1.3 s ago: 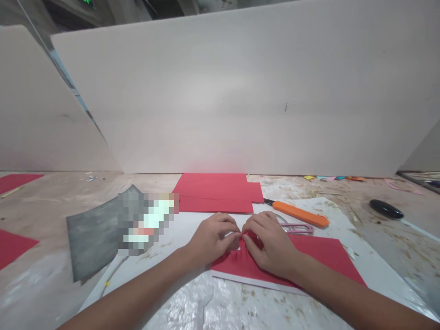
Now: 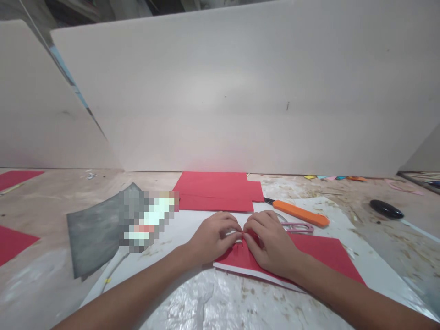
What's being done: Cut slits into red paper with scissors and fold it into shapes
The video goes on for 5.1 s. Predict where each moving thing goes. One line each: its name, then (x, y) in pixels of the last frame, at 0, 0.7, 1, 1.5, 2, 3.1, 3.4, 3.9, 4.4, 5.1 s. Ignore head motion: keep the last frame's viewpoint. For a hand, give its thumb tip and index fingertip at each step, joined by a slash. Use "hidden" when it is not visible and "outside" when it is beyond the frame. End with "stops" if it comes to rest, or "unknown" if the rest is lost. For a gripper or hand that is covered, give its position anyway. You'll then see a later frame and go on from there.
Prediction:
left hand: (240, 233)/(244, 236) (242, 236)/(243, 239) (243, 236)/(243, 241) (243, 234)/(246, 245) (240, 233)/(245, 248) (238, 241)/(243, 243) (239, 241)/(243, 244) (242, 237)/(245, 248) (245, 242)/(247, 245) (238, 250)/(240, 253)
right hand: (248, 234)/(247, 238) (251, 233)/(249, 241) (250, 235)/(248, 243) (251, 236)/(251, 241) (250, 233)/(250, 238) (249, 241)/(250, 244) (249, 241)/(250, 246) (250, 236)/(252, 248) (251, 237)/(252, 247) (252, 243)/(247, 230)

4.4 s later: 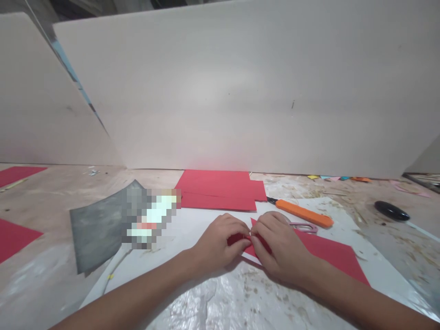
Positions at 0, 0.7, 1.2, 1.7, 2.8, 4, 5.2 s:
red paper sheet with slits and a white edge: (290, 257) (289, 257) (281, 257) (279, 264) stops
left hand: (250, 241)/(252, 244) (243, 249)/(245, 252) (234, 236)/(242, 240) (241, 234)/(244, 248) (242, 240)/(245, 242) (244, 237)/(246, 241) (243, 239)/(249, 240)
right hand: (257, 236)/(258, 246) (257, 242)/(251, 229) (249, 242)/(248, 239) (254, 244)/(250, 246) (252, 238)/(248, 235) (253, 238)/(248, 235) (250, 239)/(250, 241)

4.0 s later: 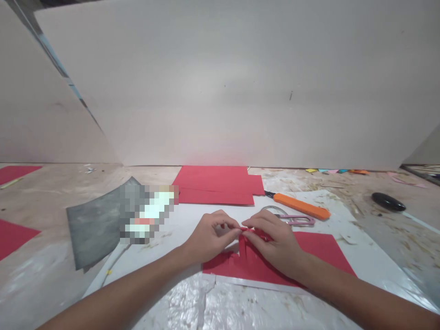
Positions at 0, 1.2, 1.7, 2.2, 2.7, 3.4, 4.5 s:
right hand: (248, 231)/(243, 228) (246, 232)/(245, 233) (249, 234)/(249, 234) (249, 233)/(248, 236) stops

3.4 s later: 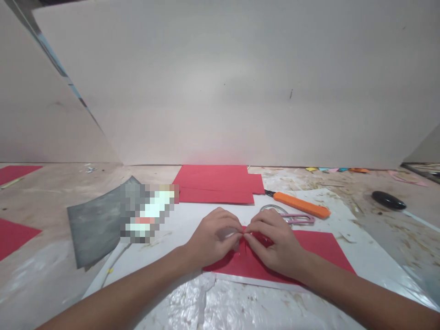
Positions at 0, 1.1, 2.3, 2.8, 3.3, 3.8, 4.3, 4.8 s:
left hand: (240, 233)/(244, 234) (240, 235)/(243, 235) (241, 237)/(244, 238) (242, 240)/(245, 243) (242, 242)/(245, 246) (242, 247)/(244, 253) (237, 237)/(243, 244) (233, 230)/(241, 228)
right hand: (248, 234)/(246, 236) (249, 233)/(247, 237) (250, 238)/(246, 238) (249, 240)/(247, 243) (250, 244)/(249, 247) (250, 249)/(248, 253) (252, 230)/(245, 229) (251, 231)/(245, 232)

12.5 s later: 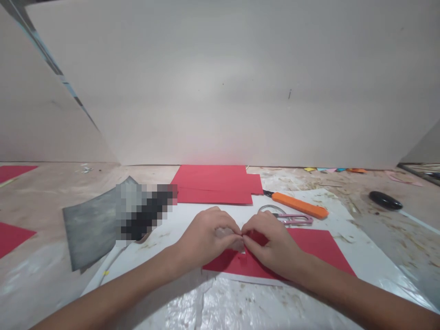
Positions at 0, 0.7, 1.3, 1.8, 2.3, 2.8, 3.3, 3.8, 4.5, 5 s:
left hand: (237, 236)/(241, 238) (239, 235)/(242, 241) (238, 232)/(240, 236) (239, 232)/(238, 239) (240, 232)/(239, 241) (239, 234)/(239, 243) (238, 232)/(240, 240) (237, 231)/(247, 240) (244, 236)/(256, 237) (236, 251)/(237, 265)
right hand: (244, 235)/(244, 240) (247, 232)/(246, 238) (245, 236)/(246, 242) (243, 236)/(243, 241) (243, 235)/(243, 241) (245, 234)/(244, 239) (246, 233)/(247, 239) (247, 232)/(246, 235) (249, 228)/(244, 230) (244, 237)/(243, 240)

